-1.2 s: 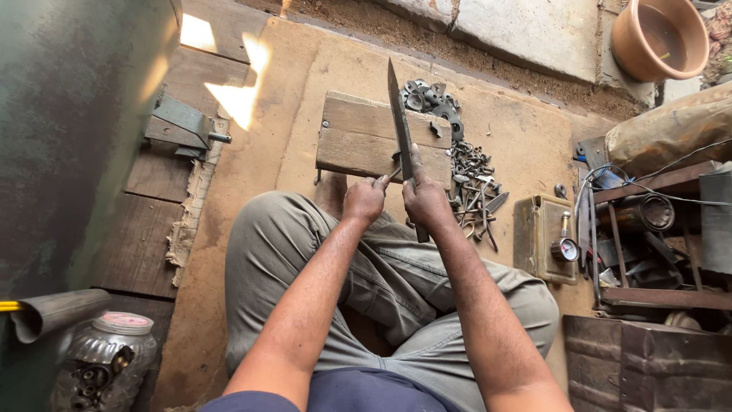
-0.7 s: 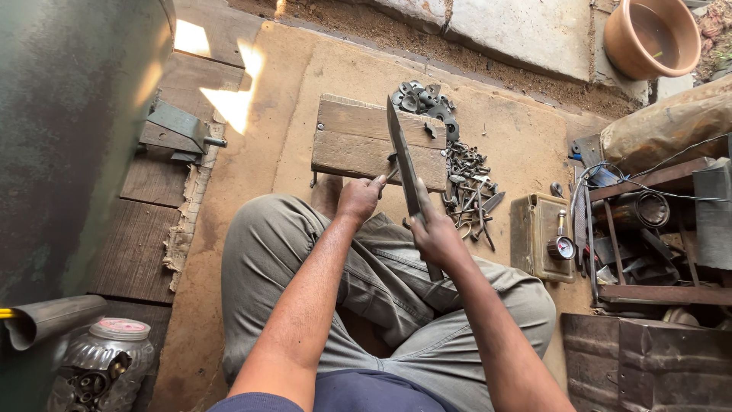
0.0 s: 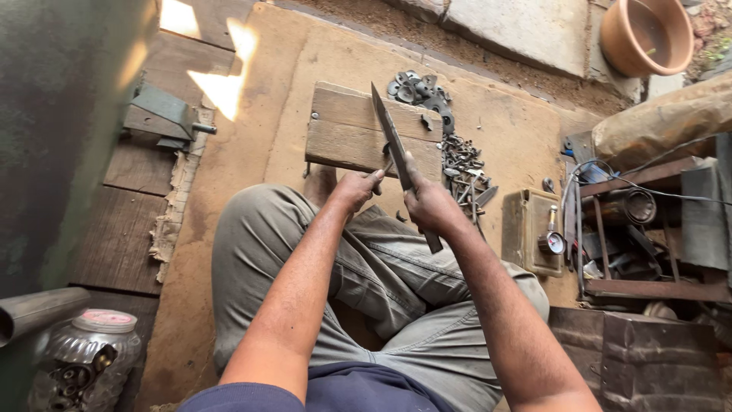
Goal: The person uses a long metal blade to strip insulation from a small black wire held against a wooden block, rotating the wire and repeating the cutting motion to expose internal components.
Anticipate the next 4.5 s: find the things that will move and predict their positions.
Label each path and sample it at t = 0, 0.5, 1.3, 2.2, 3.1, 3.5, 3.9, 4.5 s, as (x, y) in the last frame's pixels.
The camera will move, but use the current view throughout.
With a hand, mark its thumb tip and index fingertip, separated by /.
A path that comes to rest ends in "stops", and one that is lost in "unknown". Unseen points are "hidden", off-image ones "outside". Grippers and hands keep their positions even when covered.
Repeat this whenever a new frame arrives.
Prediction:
long metal file blade: (400, 162) (396, 150) (419, 193) (407, 153) (425, 182) (414, 171) (423, 177) (438, 175)
small dark wire piece: (385, 168) (386, 169) (396, 172) (392, 181) (406, 173) (405, 176) (407, 180) (410, 161)
left hand: (382, 170)/(378, 193) (381, 171)/(374, 189) (393, 178)/(378, 188) (391, 177)/(376, 183) (394, 178)/(387, 182) (393, 184)/(389, 187) (397, 178)/(387, 177) (407, 130)/(391, 145)
right hand: (408, 193)/(412, 148) (404, 183)/(406, 140) (426, 235)/(435, 192) (411, 194)/(412, 148) (430, 224)/(439, 180) (421, 213)/(424, 174) (422, 216)/(436, 180) (427, 205)/(428, 191)

